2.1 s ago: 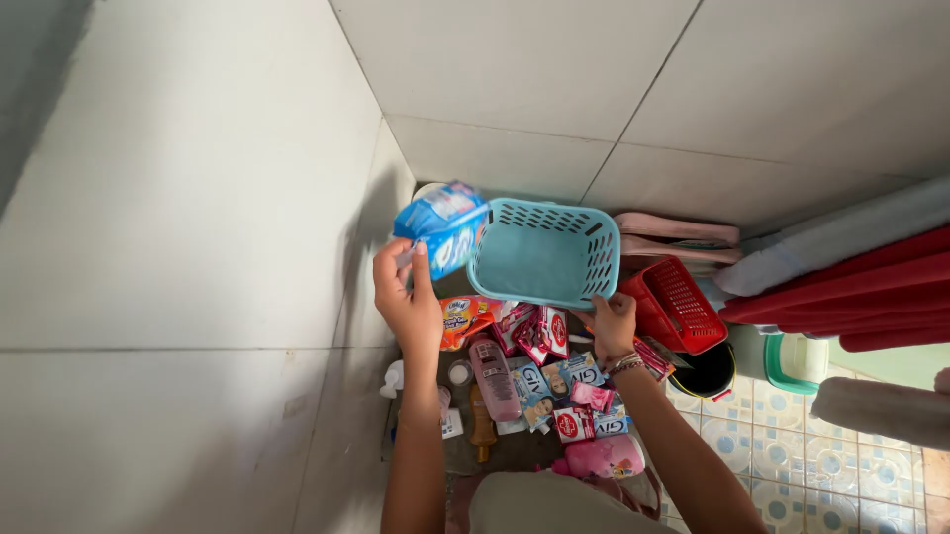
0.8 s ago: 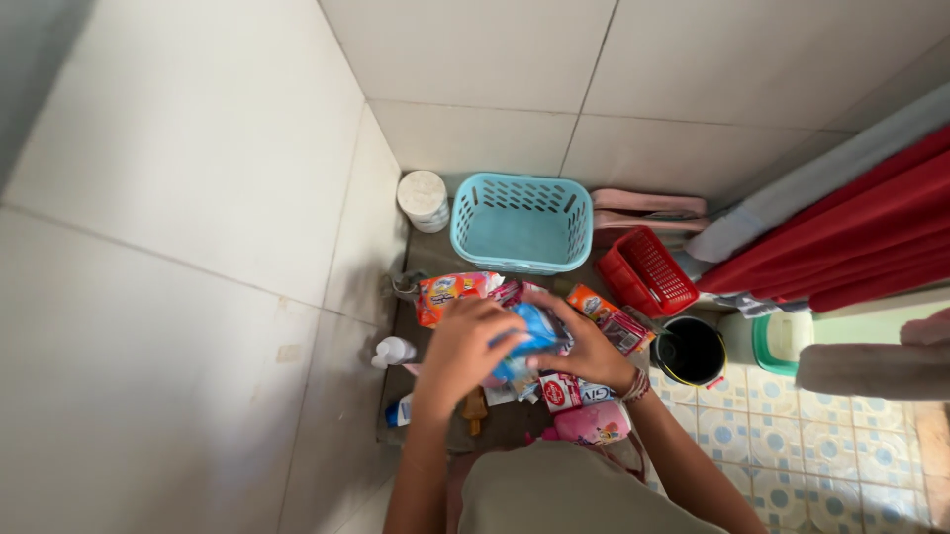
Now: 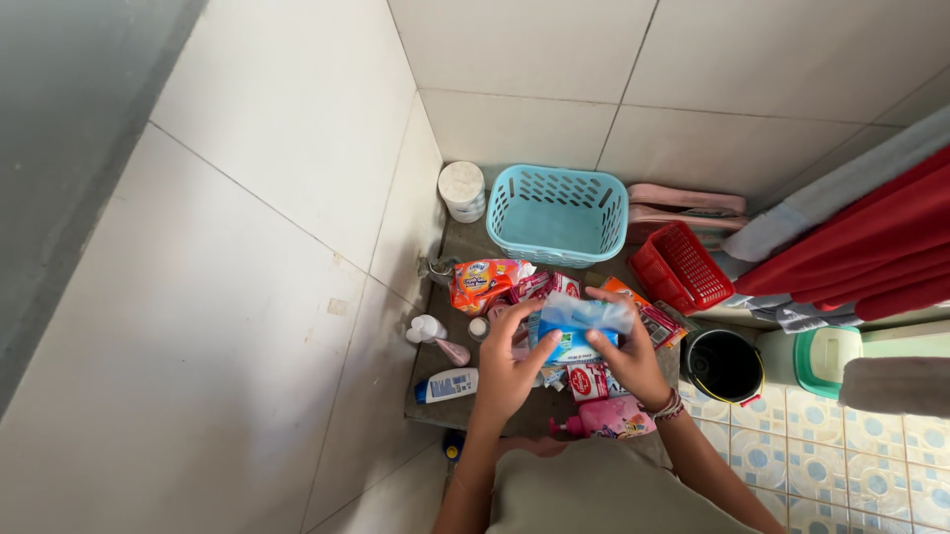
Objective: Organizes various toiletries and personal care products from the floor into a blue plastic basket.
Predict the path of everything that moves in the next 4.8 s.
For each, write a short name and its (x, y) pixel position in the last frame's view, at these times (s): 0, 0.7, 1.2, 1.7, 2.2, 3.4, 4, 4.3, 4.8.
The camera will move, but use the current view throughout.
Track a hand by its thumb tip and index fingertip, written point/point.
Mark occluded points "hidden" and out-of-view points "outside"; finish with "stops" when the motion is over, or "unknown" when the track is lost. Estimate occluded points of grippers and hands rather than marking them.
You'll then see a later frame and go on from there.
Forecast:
blue sanitary pad pack: (576, 331) (579, 339) (564, 335) (581, 336) (582, 343) (583, 343) (589, 367) (572, 335) (559, 345)
left hand: (557, 337)/(541, 304) (559, 368)/(561, 356) (560, 358)/(522, 335) (560, 350)/(553, 343) (553, 353)/(543, 347) (568, 363)/(563, 352) (569, 355)/(561, 348) (540, 336)/(526, 309) (528, 334)/(526, 322)
right hand: (585, 336)/(590, 298) (578, 361)/(586, 326) (589, 338)/(588, 313) (606, 333)/(627, 320) (602, 346)/(623, 314) (600, 339)/(601, 328) (606, 329)/(614, 314) (624, 344)/(619, 306) (596, 333)/(591, 318)

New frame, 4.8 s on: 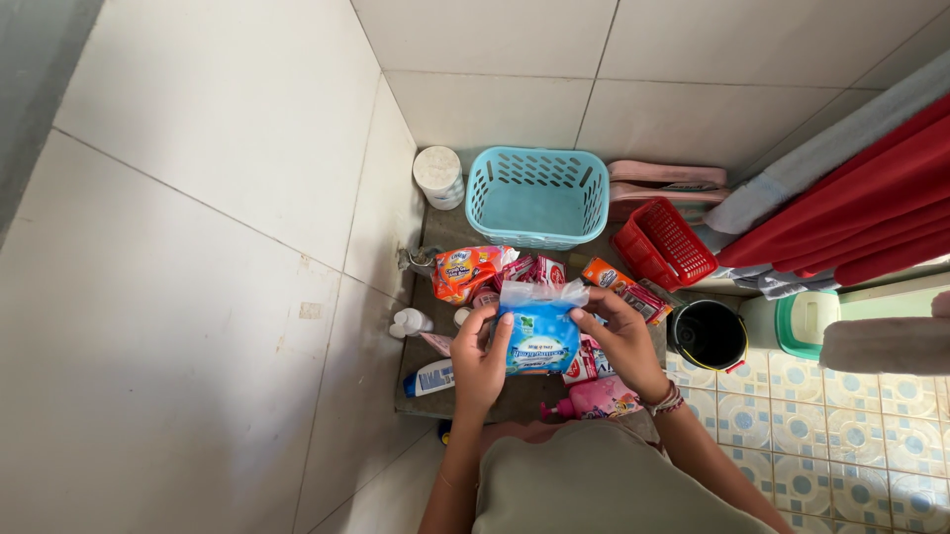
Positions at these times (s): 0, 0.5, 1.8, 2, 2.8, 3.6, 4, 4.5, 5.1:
blue sanitary pad pack: (540, 329) (537, 335) (537, 331) (554, 324) (562, 312) (529, 322) (512, 333) (469, 283) (432, 227)
left hand: (508, 320)/(507, 309) (555, 351)/(530, 303) (526, 326)/(484, 275) (526, 335)/(524, 313) (544, 319)/(522, 338) (506, 316)/(485, 297) (477, 316)/(479, 302) (452, 288)/(436, 269) (430, 209)/(396, 210)
right hand: (577, 315)/(572, 300) (566, 335)/(562, 317) (569, 322)/(569, 314) (590, 309)/(585, 305) (608, 301)/(606, 315) (588, 325)/(557, 311) (556, 353)/(526, 317) (491, 268)/(487, 270) (453, 221)/(435, 232)

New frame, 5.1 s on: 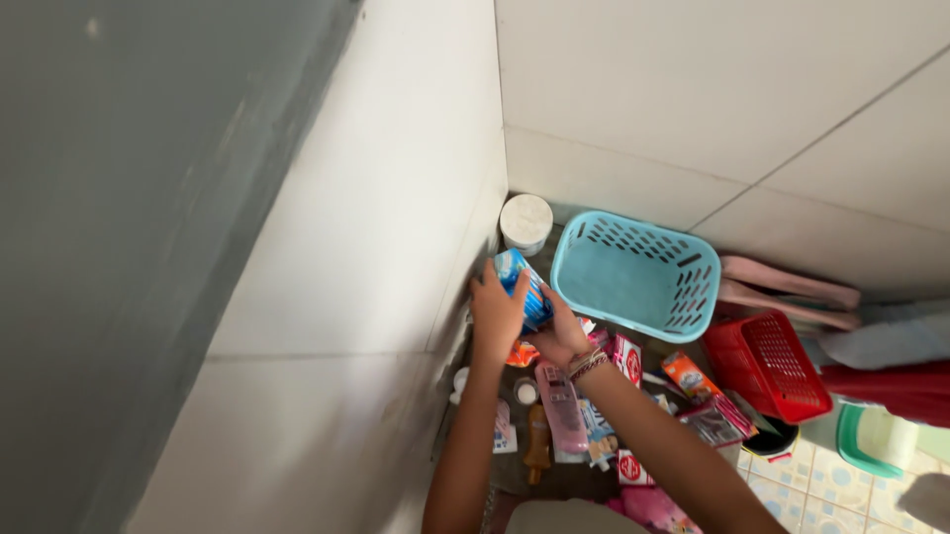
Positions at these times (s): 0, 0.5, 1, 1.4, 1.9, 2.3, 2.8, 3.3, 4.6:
blue sanitary pad pack: (521, 288) (521, 261) (513, 255) (513, 259) (508, 271) stops
orange sanitary pad pack: (522, 353) (522, 353) (522, 353) (522, 353) (544, 322) (562, 346) (614, 436) (615, 443) (635, 471)
left hand: (527, 272)/(487, 260) (520, 247)/(497, 235) (503, 289)/(500, 262) (509, 289)/(514, 271) (548, 335)/(554, 306) (538, 332)/(537, 327) (576, 400)/(569, 389) (604, 430)/(598, 419) (589, 425)/(585, 410)
right hand: (544, 285)/(519, 289) (534, 271)/(517, 263) (511, 258)/(524, 249) (514, 283)/(519, 268) (605, 357)/(589, 350) (626, 390)/(616, 377) (645, 409)/(649, 400) (644, 406)/(633, 395) (667, 413)/(663, 402)

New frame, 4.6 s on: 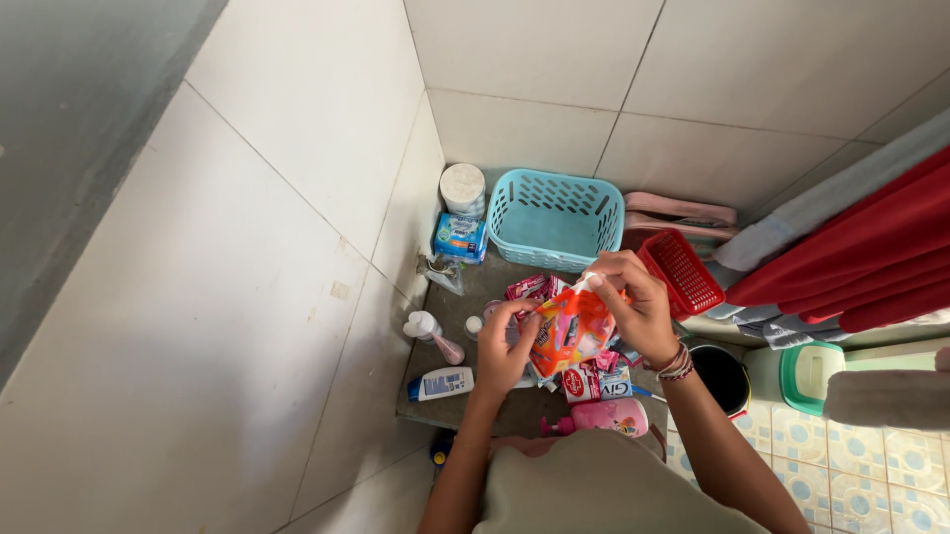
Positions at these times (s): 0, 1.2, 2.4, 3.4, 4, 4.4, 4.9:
orange sanitary pad pack: (572, 326) (548, 297) (538, 320) (531, 331) (537, 365) (540, 364) (544, 358)
left hand: (537, 319)/(531, 306) (513, 306)/(515, 296) (550, 297)/(548, 283) (550, 334)/(559, 312) (547, 347)/(554, 325) (537, 334)/(549, 309) (542, 316)/(545, 290)
right hand: (594, 282)/(590, 275) (572, 319)/(588, 280) (551, 345)/(564, 316) (545, 366)/(545, 329) (557, 371)/(565, 357) (558, 372)/(558, 337) (569, 342)/(560, 327)

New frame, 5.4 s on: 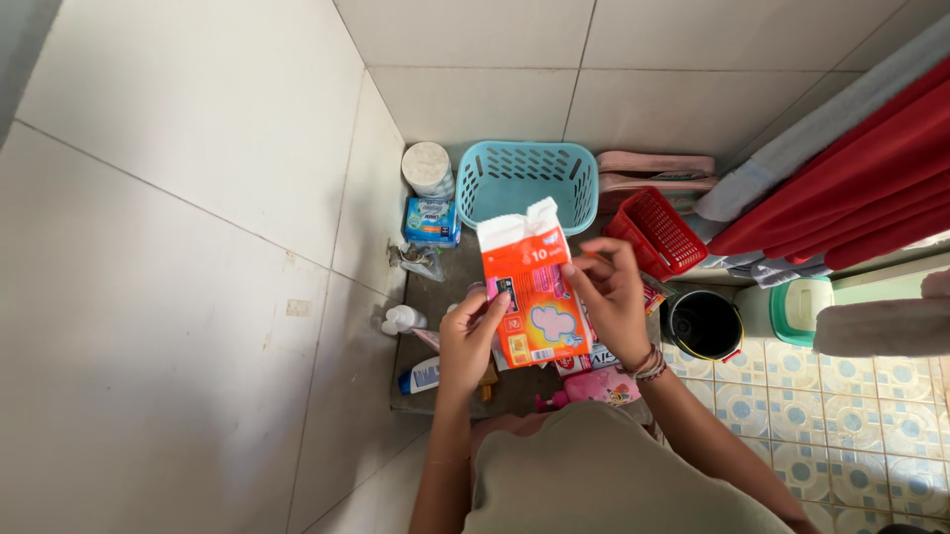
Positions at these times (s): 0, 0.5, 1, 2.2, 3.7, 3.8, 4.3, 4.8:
orange sanitary pad pack: (534, 288) (524, 287) (528, 275) (527, 284) (516, 286) (503, 277) (434, 239) (424, 223)
left hand: (504, 301)/(508, 300) (510, 306)/(498, 286) (504, 292)/(502, 304) (506, 296)/(476, 301) (502, 303)/(493, 286) (485, 290)/(481, 277) (419, 243)/(419, 238) (415, 229)/(417, 223)
right hand: (572, 271)/(585, 250) (551, 296)/(547, 289) (561, 277)/(566, 278) (567, 280)/(577, 273) (530, 282)/(537, 272) (519, 278)/(526, 263) (457, 237)/(448, 248) (444, 229)/(440, 234)

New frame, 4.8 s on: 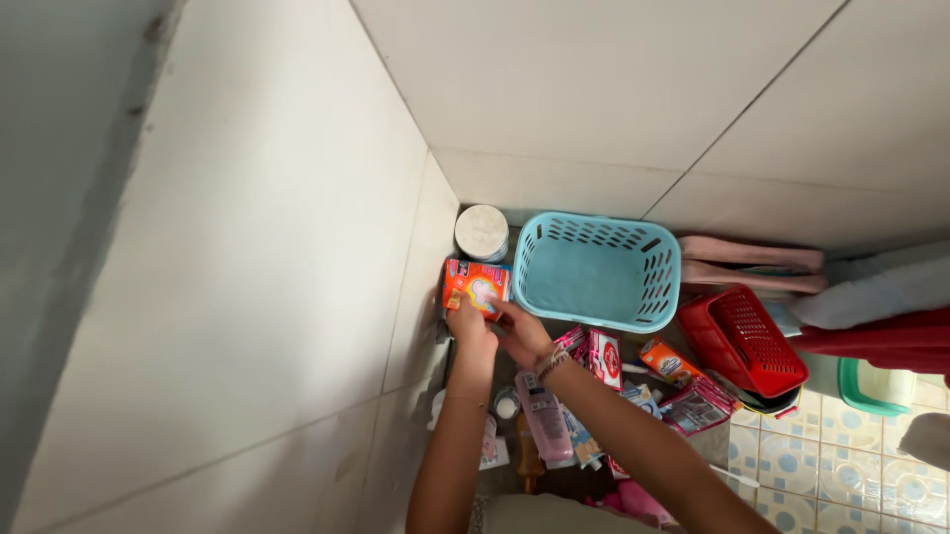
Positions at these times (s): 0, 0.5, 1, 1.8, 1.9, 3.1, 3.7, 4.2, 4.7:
small white tube: (561, 461) (561, 461) (561, 461) (561, 461) (561, 461) (561, 461) (561, 461) (551, 468) (574, 484)
left hand: (464, 289)/(465, 280) (493, 300)/(487, 267) (487, 314)/(474, 273) (547, 425)/(562, 405) (551, 450)/(562, 426) (581, 445)/(595, 421) (567, 440)/(583, 412) (564, 435)/(583, 418) (574, 430)/(585, 413)
right hand: (496, 299)/(491, 302) (492, 289)/(493, 290) (547, 335)/(538, 328) (632, 404)/(627, 396) (628, 419)/(624, 407) (652, 476)/(671, 438) (619, 485)/(618, 471) (555, 481)/(529, 469) (582, 472)/(561, 460)

